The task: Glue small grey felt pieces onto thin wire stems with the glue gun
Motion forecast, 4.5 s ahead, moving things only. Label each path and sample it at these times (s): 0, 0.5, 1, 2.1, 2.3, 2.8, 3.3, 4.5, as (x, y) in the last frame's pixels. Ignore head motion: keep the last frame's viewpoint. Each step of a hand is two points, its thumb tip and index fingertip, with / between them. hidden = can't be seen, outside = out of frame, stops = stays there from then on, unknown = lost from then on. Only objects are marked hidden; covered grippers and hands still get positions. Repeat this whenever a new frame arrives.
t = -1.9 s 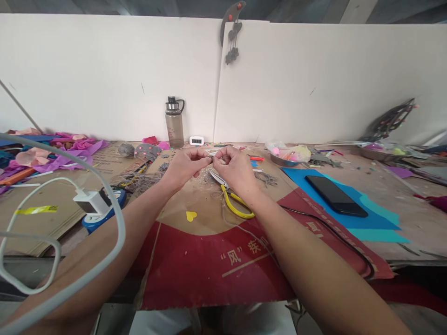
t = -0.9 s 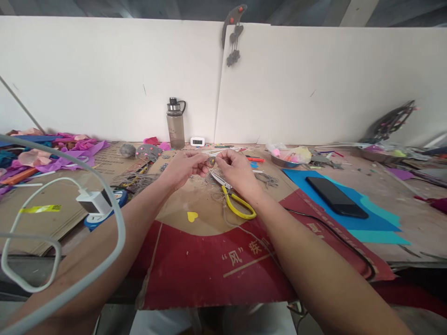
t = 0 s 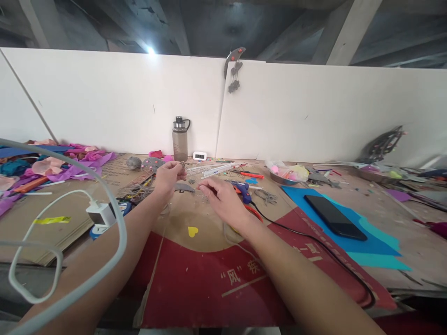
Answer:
right hand: (202, 187)/(197, 192) (196, 196)/(192, 200) (230, 162)/(224, 168) (206, 215)/(216, 223) (206, 215)/(216, 223) (208, 211)/(216, 216) stops

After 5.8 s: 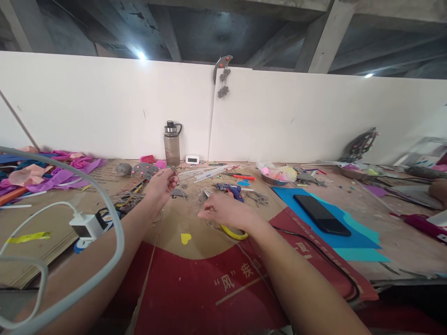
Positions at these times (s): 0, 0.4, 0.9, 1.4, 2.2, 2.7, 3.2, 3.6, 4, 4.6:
small grey felt piece on a thin stem: (174, 172) (178, 169) (177, 165) (168, 164) (183, 167) stops
blue hot glue gun: (232, 190) (232, 190) (232, 190) (227, 185) (226, 164) (214, 169) (214, 170) (212, 170) stops
left hand: (177, 171)/(175, 172) (180, 167)/(178, 169) (178, 166)/(176, 167) (170, 162)/(169, 164) (184, 167)/(183, 172) (183, 166)/(182, 170) (185, 168)/(183, 172) stops

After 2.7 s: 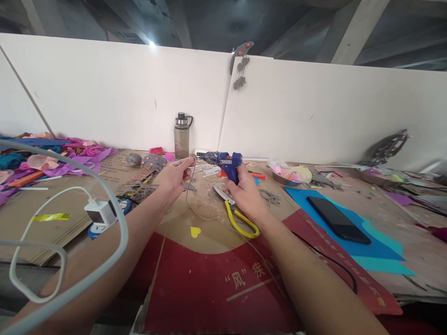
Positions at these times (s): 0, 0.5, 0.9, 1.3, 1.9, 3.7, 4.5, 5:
small grey felt piece on a thin stem: (194, 159) (196, 161) (198, 161) (197, 161) (196, 159) (197, 160) (214, 168) (217, 169)
blue hot glue gun: (226, 163) (226, 163) (225, 164) (223, 164) (223, 165) (247, 185) (259, 193) (259, 193)
left hand: (195, 158)/(193, 162) (197, 160)/(194, 164) (198, 160)/(196, 166) (199, 160)/(197, 166) (197, 160)/(196, 165) (200, 160)/(195, 161) (217, 170)/(212, 170) (219, 170)/(213, 171)
right hand: (227, 179)/(225, 160) (227, 181)/(225, 160) (226, 180)/(223, 168) (224, 179)/(223, 165) (223, 179)/(223, 166) (244, 180)/(249, 179) (218, 172)/(219, 174) (221, 172)/(220, 178)

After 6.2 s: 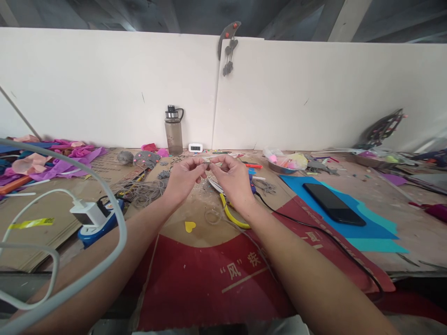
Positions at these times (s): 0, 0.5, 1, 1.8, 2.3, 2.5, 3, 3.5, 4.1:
small grey felt piece on a thin stem: (208, 165) (210, 167) (209, 171) (209, 171) (207, 175) (207, 171) (209, 163) (211, 167) (212, 172)
left hand: (207, 165)/(207, 168) (209, 166)/(208, 167) (206, 169)/(208, 172) (207, 169)/(207, 175) (206, 178)/(207, 178) (204, 172)/(203, 174) (210, 165)/(206, 164) (213, 170)/(210, 172) (211, 177)/(211, 176)
right hand: (212, 166)/(211, 166) (215, 168)/(214, 170) (214, 172)/(212, 174) (214, 169)/(213, 173) (212, 174)/(210, 175) (212, 172)/(211, 174) (213, 168)/(213, 170) (217, 165)/(215, 168) (215, 164)/(217, 173)

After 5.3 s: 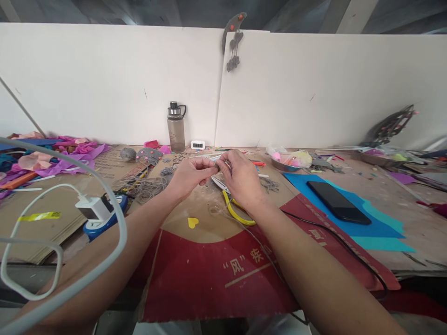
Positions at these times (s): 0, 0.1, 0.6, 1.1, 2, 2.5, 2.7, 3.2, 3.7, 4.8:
small grey felt piece on a thin stem: (219, 167) (218, 167) (211, 164) (213, 164) (215, 160) (214, 160) (214, 160) (212, 160) (210, 160) (204, 159)
left hand: (219, 170)/(218, 170) (219, 169)/(218, 170) (211, 166)/(208, 169) (212, 165)/(209, 169) (215, 163)/(212, 168) (214, 161)/(213, 166) (213, 160)/(213, 165) (212, 159)/(213, 165) (211, 159)/(209, 165) (204, 158)/(202, 165)
right hand: (220, 160)/(220, 163) (219, 161)/(219, 164) (216, 165)/(216, 168) (221, 162)/(221, 152) (218, 162)/(219, 165) (220, 165)/(218, 163) (220, 164)/(217, 163) (218, 164)/(214, 163) (219, 164)/(213, 163) (215, 165)/(216, 172)

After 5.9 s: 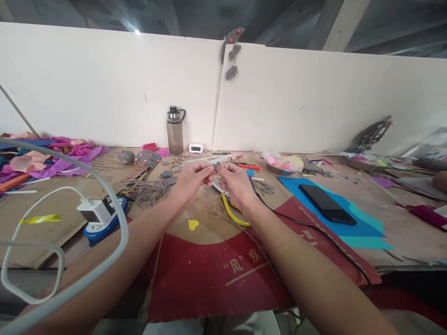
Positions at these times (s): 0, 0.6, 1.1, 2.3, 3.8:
small grey felt piece on a thin stem: (217, 167) (212, 169) (207, 163) (202, 160) (192, 156)
blue hot glue gun: (250, 180) (250, 180) (250, 180) (241, 176) (217, 159)
left hand: (215, 167)/(215, 172) (211, 173)/(208, 176) (206, 164)/(205, 167) (201, 159)/(200, 165) (194, 156)/(192, 162)
right hand: (216, 167)/(219, 172) (212, 171)/(215, 175) (212, 172)/(213, 177) (241, 178)/(245, 181) (220, 172)/(219, 161)

